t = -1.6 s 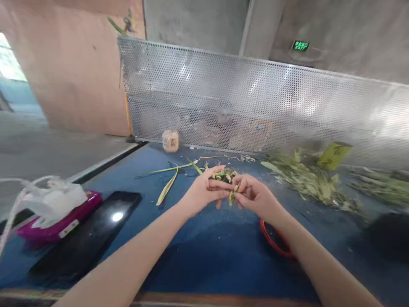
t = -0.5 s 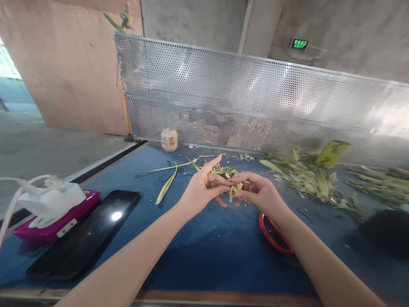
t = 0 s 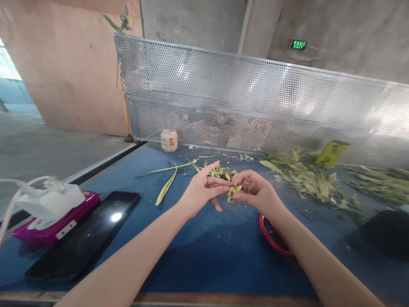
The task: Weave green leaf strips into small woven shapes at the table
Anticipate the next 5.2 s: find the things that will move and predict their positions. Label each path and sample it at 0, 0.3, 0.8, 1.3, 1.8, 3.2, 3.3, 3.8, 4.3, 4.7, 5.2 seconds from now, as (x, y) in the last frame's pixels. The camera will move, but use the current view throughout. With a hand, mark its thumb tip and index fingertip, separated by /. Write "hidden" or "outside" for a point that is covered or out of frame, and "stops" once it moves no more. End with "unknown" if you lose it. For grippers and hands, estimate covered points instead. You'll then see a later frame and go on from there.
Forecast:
small woven green leaf piece: (234, 191) (233, 190) (235, 188) (235, 189) (235, 192) (234, 186) (233, 186) (235, 189) (235, 189) (236, 186) (234, 181)
left hand: (230, 188)/(218, 161) (230, 187)/(217, 161) (231, 188)/(218, 160) (233, 192)/(222, 160) (235, 195)/(226, 162) (230, 186)/(211, 151) (230, 186)/(212, 150) (230, 191)/(208, 146) (235, 191)/(209, 147) (234, 186)/(211, 147) (231, 183)/(211, 150)
right hand: (234, 197)/(237, 184) (234, 192)/(238, 186) (237, 186)/(242, 185) (235, 190)/(239, 190) (235, 191)/(242, 192) (234, 186)/(238, 184) (235, 187)/(238, 185) (235, 189)/(243, 188) (236, 191)/(242, 188) (240, 188)/(242, 184) (239, 185)/(236, 173)

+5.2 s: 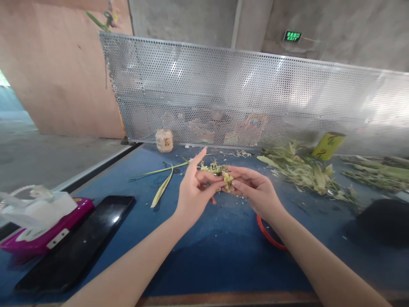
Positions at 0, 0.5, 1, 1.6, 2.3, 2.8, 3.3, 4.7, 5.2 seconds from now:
small woven green leaf piece: (228, 180) (225, 178) (227, 180) (226, 187) (231, 184) (226, 187) (229, 190) (225, 185) (226, 185)
left hand: (224, 182)/(203, 149) (223, 179)/(198, 154) (225, 181)/(203, 159) (225, 186)/(212, 166) (229, 187)/(217, 169) (227, 190)/(216, 164) (235, 196)/(215, 173) (225, 192)/(208, 161) (220, 188)/(209, 152)
right hand: (233, 183)/(230, 171) (231, 183)/(227, 171) (232, 178)/(227, 178) (232, 182)/(239, 195) (236, 175)/(242, 190) (229, 180)/(239, 192) (230, 176)/(239, 189) (223, 190)/(219, 188) (224, 189)/(221, 188)

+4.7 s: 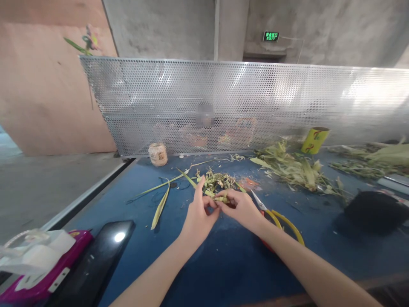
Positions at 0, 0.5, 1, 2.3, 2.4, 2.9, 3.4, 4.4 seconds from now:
left hand: (221, 207)/(203, 177) (216, 205)/(202, 171) (215, 206)/(218, 179) (220, 213)/(211, 175) (221, 214)/(212, 176) (227, 215)/(206, 177) (231, 205)/(209, 177) (226, 200)/(208, 179)
right hand: (220, 205)/(216, 202) (221, 204)/(218, 203) (218, 210)/(220, 211) (220, 210)/(226, 215) (221, 210)/(226, 215) (219, 211)/(219, 206) (221, 197)/(221, 198) (219, 198)/(222, 200)

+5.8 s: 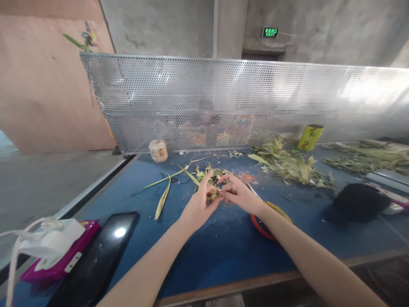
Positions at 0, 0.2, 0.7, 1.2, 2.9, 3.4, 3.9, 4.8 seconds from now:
small woven green leaf piece: (216, 194) (217, 196) (218, 197) (220, 200) (212, 196) (212, 196) (205, 193) (214, 189)
left hand: (220, 198)/(210, 169) (223, 200)/(209, 169) (223, 203)/(204, 167) (225, 199)/(211, 170) (217, 200)/(210, 172) (217, 200)/(210, 172) (216, 193)/(194, 167) (213, 189)/(206, 171)
right hand: (220, 193)/(220, 184) (223, 194)/(229, 187) (223, 196)/(228, 197) (220, 194)/(230, 205) unknown

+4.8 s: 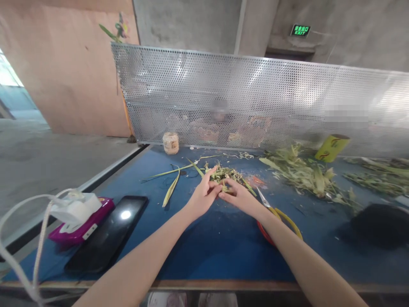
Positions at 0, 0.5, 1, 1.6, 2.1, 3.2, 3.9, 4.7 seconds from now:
left hand: (222, 185)/(216, 168) (222, 186)/(212, 167) (225, 186)/(211, 167) (230, 201)/(219, 171) (232, 195)/(215, 167) (229, 189)/(210, 165) (224, 188)/(205, 162) (227, 190)/(215, 163)
right hand: (219, 193)/(221, 188) (218, 195)/(222, 193) (222, 193)/(223, 192) (223, 192)/(225, 188) (225, 190)/(220, 187) (231, 178)/(226, 183) (224, 185)/(226, 185) (225, 186)/(235, 197)

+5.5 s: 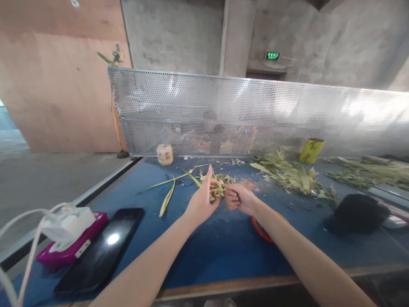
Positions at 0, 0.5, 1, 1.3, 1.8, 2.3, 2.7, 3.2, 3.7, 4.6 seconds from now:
small woven green leaf piece: (217, 189) (219, 188) (213, 187) (213, 187) (215, 187) (215, 188) (215, 187) (219, 189) (220, 190) (215, 226)
left hand: (218, 198)/(210, 166) (223, 192)/(210, 169) (220, 192)/(206, 174) (217, 187)/(199, 170) (214, 180)/(209, 177) (212, 180)/(203, 172) (211, 184)/(203, 174) (220, 200)/(214, 177) (217, 196)/(216, 173) (203, 192)/(206, 183)
right hand: (224, 184)/(236, 194) (229, 176)/(230, 195) (220, 196)/(214, 188) (217, 195)/(216, 197) (218, 194)/(221, 196) (219, 196)/(222, 197) (220, 190)/(223, 193) (223, 191)/(227, 194) (226, 189)/(230, 196) (247, 193)/(244, 191)

